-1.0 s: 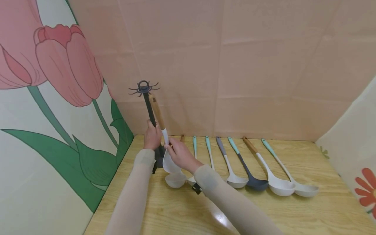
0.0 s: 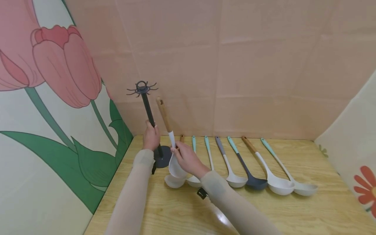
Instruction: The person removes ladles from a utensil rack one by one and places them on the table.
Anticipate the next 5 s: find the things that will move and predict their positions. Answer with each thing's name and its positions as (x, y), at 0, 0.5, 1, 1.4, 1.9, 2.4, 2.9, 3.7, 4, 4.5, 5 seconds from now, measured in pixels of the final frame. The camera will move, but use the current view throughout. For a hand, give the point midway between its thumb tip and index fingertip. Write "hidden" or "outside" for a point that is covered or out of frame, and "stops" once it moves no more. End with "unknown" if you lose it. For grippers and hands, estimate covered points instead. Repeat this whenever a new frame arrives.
white ladle with light wooden handle: (172, 137) (178, 139) (184, 141) (187, 144) (194, 145) (201, 145) (207, 143) (220, 142) (228, 142) (239, 141) (252, 141)
right hand: (178, 149) (184, 151) (190, 154) (193, 156) (200, 158) (207, 158) (213, 155) (226, 154) (232, 154) (243, 153) (256, 153)

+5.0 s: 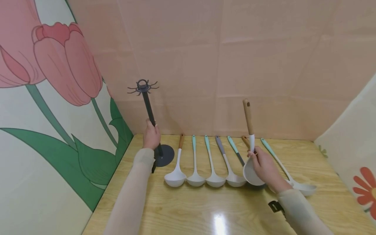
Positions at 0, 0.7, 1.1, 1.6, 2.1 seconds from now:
white ladle with light wooden handle: (252, 141) (265, 139) (274, 139) (285, 141) (302, 141)
right hand: (256, 153) (270, 151) (280, 151) (293, 154) (310, 155)

